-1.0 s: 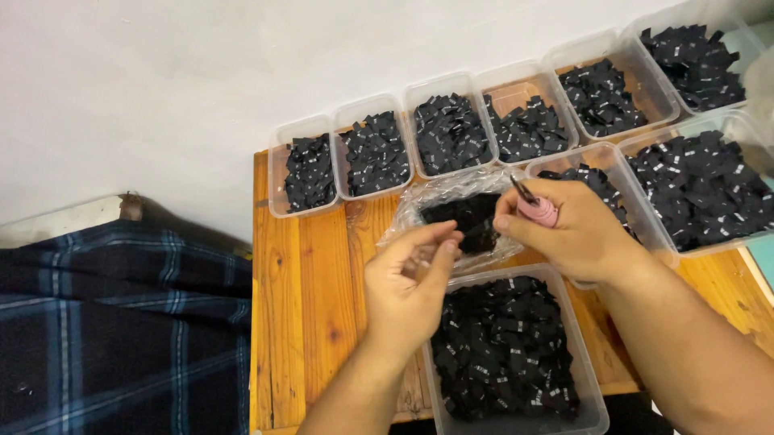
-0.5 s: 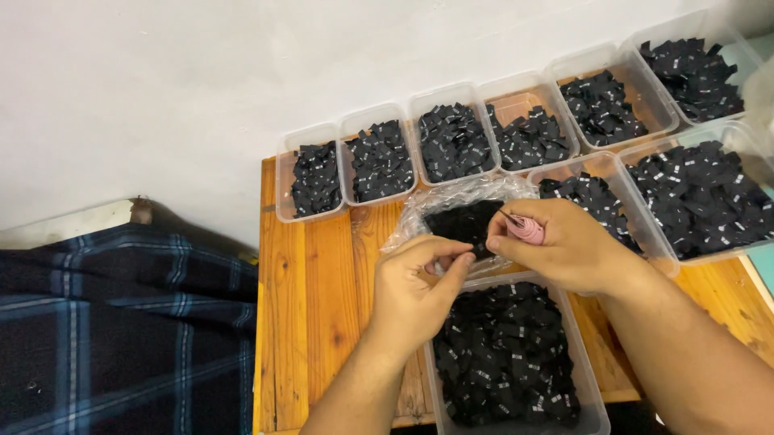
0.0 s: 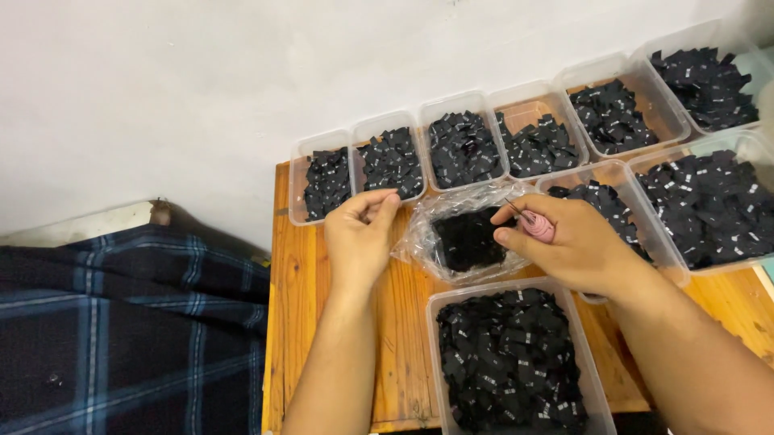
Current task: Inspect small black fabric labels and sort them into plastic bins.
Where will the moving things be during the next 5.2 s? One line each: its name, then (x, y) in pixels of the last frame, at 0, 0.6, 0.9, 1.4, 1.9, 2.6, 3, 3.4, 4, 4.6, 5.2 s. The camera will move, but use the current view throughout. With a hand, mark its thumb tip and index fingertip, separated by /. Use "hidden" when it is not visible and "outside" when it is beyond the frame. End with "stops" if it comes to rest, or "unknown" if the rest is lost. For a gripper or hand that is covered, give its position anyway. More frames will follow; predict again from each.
pink-handled thread snips: (535, 224) (534, 219) (529, 221) (526, 230) (520, 233) (521, 234) (527, 231) (531, 231) (534, 228) (533, 231) (506, 235)
small black fabric label: hidden hidden hidden hidden hidden hidden hidden (502, 322) (486, 249) (491, 245) (468, 236)
left hand: (396, 198)/(397, 189) (426, 188)/(426, 166) (477, 314)/(478, 295) (477, 323)/(476, 307) (471, 315)/(475, 307) (492, 325)/(500, 334) (516, 327)/(504, 319) (520, 321)/(520, 320) (479, 252)/(478, 239) (486, 250)/(486, 242) (460, 235)/(467, 237)
right hand: (501, 234)/(497, 222) (504, 231)/(500, 216) (498, 231)/(494, 221) (496, 238)/(491, 231) (491, 242)/(487, 231) (493, 242)/(486, 232) (498, 238)/(492, 231) (499, 239)/(494, 234) (498, 243)/(491, 232) (497, 242)/(495, 235) (499, 237)/(483, 238)

